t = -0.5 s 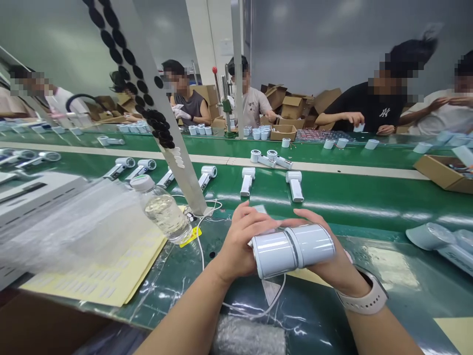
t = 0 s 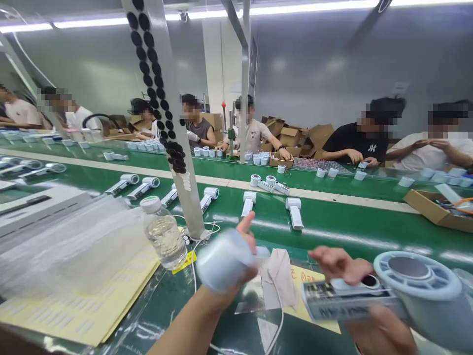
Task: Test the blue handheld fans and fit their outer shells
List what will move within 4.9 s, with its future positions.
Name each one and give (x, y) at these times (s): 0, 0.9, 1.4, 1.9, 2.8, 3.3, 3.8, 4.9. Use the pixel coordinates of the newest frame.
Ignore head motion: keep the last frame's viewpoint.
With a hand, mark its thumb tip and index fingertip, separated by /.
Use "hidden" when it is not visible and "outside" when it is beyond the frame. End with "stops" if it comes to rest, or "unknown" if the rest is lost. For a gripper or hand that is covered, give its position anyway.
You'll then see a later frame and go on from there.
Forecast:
light blue handheld fan: (228, 260) (286, 244) (402, 269) (408, 284) stops
light blue handheld fan: (392, 294) (314, 260) (438, 277) (438, 291) stops
light blue handheld fan: (294, 212) (294, 212) (294, 212) (302, 207) (261, 244) (267, 245) (253, 232) (243, 235)
light blue handheld fan: (248, 203) (248, 203) (248, 203) (248, 203) (246, 245) (254, 255) (241, 236) (228, 237)
white charging cable: (276, 335) (276, 335) (276, 335) (276, 335) (276, 335) (276, 335) outside outside
left hand: (259, 252)/(254, 242) (271, 251)/(265, 227) (274, 254)/(274, 243) (274, 272)/(279, 259) (241, 224)/(261, 234) (253, 229)/(265, 245) (229, 219)/(250, 228) (210, 221)/(238, 236)
right hand: (332, 270)/(325, 257) (286, 272)/(302, 224) (409, 283)/(412, 258) (291, 219)/(293, 214) (255, 270)/(258, 260) (276, 256)/(277, 236) (271, 274)/(272, 276) (253, 269)/(254, 284)

